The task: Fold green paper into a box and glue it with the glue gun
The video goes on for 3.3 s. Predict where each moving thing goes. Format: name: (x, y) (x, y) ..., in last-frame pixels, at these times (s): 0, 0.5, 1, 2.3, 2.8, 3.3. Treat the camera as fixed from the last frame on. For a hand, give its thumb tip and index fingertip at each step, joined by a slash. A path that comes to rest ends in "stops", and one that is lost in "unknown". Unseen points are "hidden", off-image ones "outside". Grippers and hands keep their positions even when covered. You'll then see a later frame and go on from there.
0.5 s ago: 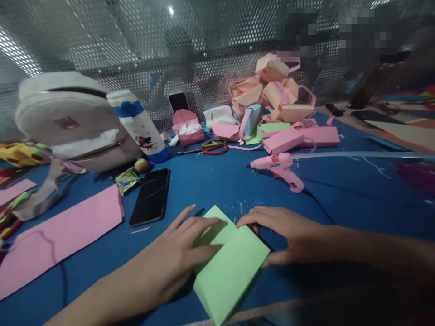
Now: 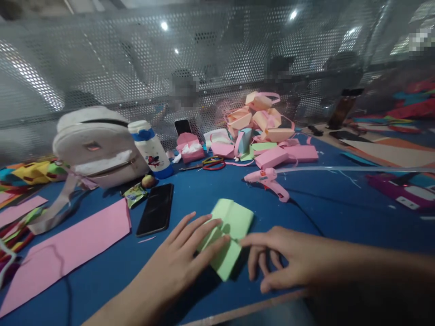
green paper being folded into a box: (228, 235) (228, 237) (219, 222) (221, 223) (223, 223) (215, 233)
left hand: (205, 255)/(227, 238) (218, 277)/(236, 261) (207, 256)/(223, 234) (214, 248)/(225, 237) (206, 208)/(216, 185) (207, 212)/(215, 205)
right hand: (261, 298)/(231, 254) (249, 252)/(232, 232) (237, 239)/(228, 229) (242, 221)/(220, 216) (238, 281)/(218, 257) (244, 259)/(236, 256)

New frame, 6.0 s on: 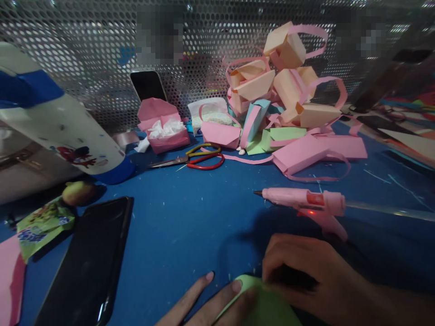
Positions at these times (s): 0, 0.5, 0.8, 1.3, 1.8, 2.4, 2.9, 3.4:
green paper being folded into a box: (258, 306) (258, 309) (255, 310) outside outside outside outside outside
right hand: (262, 282)/(268, 289) (270, 302)/(256, 307) (271, 292)/(259, 308) (263, 310)/(247, 291) (292, 318)/(292, 307) outside (256, 289)/(224, 283) (257, 317)/(224, 312)

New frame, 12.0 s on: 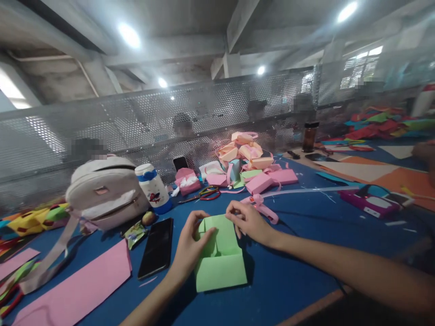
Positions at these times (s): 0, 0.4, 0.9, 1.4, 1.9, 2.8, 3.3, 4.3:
green paper being folded into a box: (221, 254) (220, 255) (220, 263) (219, 260) (220, 261) (216, 264) (217, 265) (220, 257)
left hand: (214, 226)/(208, 221) (212, 234)/(206, 228) (221, 243)/(223, 244) (219, 246)/(225, 248) (215, 245)/(225, 245) (209, 237)/(196, 223) (220, 233)/(219, 228) (225, 227)/(225, 232)
right hand: (222, 215)/(229, 219) (225, 227)/(230, 222) (224, 239)/(227, 232) (224, 244)/(228, 238) (226, 249)/(221, 237) (224, 232)/(224, 233) stops

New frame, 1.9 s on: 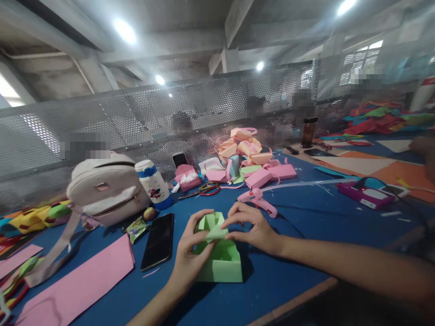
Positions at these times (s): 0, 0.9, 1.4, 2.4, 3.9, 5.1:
left hand: (215, 236)/(225, 236) (209, 229)/(196, 216) (219, 224)/(219, 220) (225, 219)/(224, 224) (217, 223)/(218, 221) (219, 223)/(221, 225)
right hand: (225, 239)/(221, 228) (223, 224)/(224, 225) (224, 224)/(224, 225) (223, 222)/(224, 222) (222, 224)/(223, 222) (224, 225)/(226, 227)

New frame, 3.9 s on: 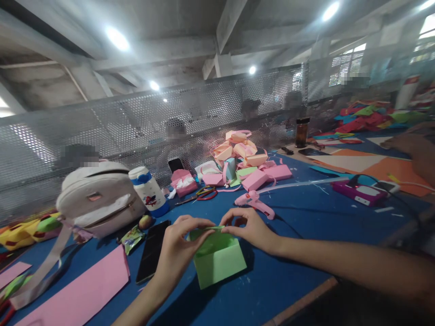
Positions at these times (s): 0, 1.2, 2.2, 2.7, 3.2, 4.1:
left hand: (214, 229)/(214, 227) (216, 229)/(217, 231) (215, 232)/(219, 233) (215, 230)/(223, 230) (213, 229)/(216, 231) (214, 226)/(214, 229)

